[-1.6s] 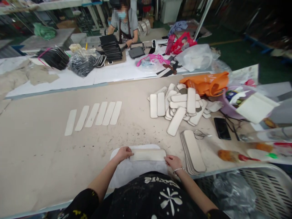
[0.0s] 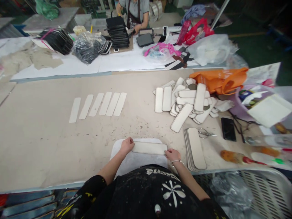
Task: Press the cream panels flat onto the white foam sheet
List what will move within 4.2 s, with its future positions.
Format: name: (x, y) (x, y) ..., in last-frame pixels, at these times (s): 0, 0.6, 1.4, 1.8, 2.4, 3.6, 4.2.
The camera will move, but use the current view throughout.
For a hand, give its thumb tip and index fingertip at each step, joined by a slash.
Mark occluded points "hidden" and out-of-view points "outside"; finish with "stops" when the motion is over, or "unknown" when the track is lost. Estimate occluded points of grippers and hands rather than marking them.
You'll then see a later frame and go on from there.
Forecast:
left hand: (132, 144)/(133, 144) (131, 147)/(131, 145) (133, 147)/(132, 147) (132, 147)/(131, 146) (132, 146)/(131, 146) (130, 148)/(131, 144) (142, 158)/(142, 145)
right hand: (166, 151)/(165, 154) (166, 150)/(166, 154) (166, 151)/(166, 154) (166, 151)/(166, 155) (165, 150)/(167, 152) (159, 155)/(161, 145) (159, 155)/(161, 144)

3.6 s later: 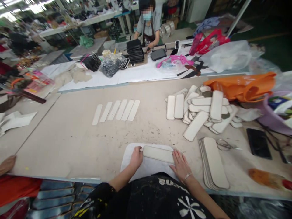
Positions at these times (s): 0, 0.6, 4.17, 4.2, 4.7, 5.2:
thin cream panel: (158, 154) (162, 155) (201, 108) stops
thin cream panel: (134, 110) (134, 110) (146, 117) (146, 120) (155, 156) (155, 156)
left hand: (141, 152)/(142, 149) (153, 164)/(153, 151) (137, 130)/(139, 131) (137, 133)/(139, 134) (138, 158)/(137, 161) (138, 154)/(137, 157)
right hand: (170, 163)/(172, 152) (170, 164)/(172, 152) (174, 151)/(174, 147) (174, 151)/(174, 147) (171, 148)/(170, 143) (175, 157)/(175, 156)

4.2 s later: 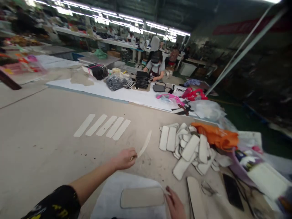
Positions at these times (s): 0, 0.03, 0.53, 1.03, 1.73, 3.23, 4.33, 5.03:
thin cream panel: (145, 145) (146, 149) (151, 199) (147, 197) (144, 196) stops
left hand: (133, 158)/(135, 159) (133, 162)/(135, 163) (131, 199)/(130, 204) (125, 190)/(123, 194) (121, 193)/(122, 196) (121, 195)/(121, 193) stops
right hand: (167, 192)/(165, 185) (167, 192)/(165, 185) (164, 187)/(161, 179) (165, 199)/(164, 197) (162, 198)/(163, 198) stops

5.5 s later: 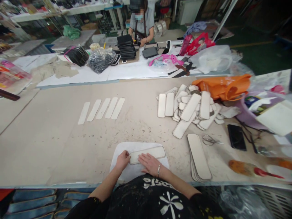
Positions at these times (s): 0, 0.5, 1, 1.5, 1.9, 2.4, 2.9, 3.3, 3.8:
left hand: (128, 157)/(128, 157) (129, 157)/(128, 155) (147, 169)/(149, 160) (138, 168)/(138, 155) (137, 168)/(137, 155) (137, 168)/(137, 155) (125, 154)/(125, 153) (130, 144)/(132, 144) (134, 150)/(136, 147)
right hand: (142, 171)/(138, 159) (155, 160)/(155, 148) (155, 160)/(155, 148) (156, 160)/(155, 148) (143, 166)/(141, 152) (157, 157)/(158, 146) (160, 151)/(161, 154) (164, 161)/(165, 158) (168, 159)/(167, 161)

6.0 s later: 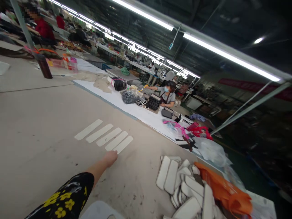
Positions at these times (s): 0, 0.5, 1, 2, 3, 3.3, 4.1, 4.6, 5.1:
thin cream panel: (123, 145) (135, 165) outside outside outside outside outside outside outside
left hand: (114, 158)/(115, 160) (121, 175)/(121, 177) outside (111, 214)/outside (110, 218)/outside (111, 218)/outside outside/(108, 217) outside outside

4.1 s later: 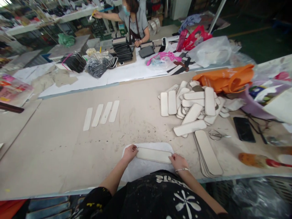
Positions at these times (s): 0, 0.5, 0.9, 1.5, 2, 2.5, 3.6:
dark-edged beige backing panel: (154, 156) (154, 156) (154, 156) (152, 152) stops
right hand: (170, 156)/(172, 160) (169, 149)/(170, 151) (170, 150)/(170, 151) (169, 150)/(170, 151) (153, 162)/(150, 151) (163, 159)/(163, 147) (163, 159)/(163, 147)

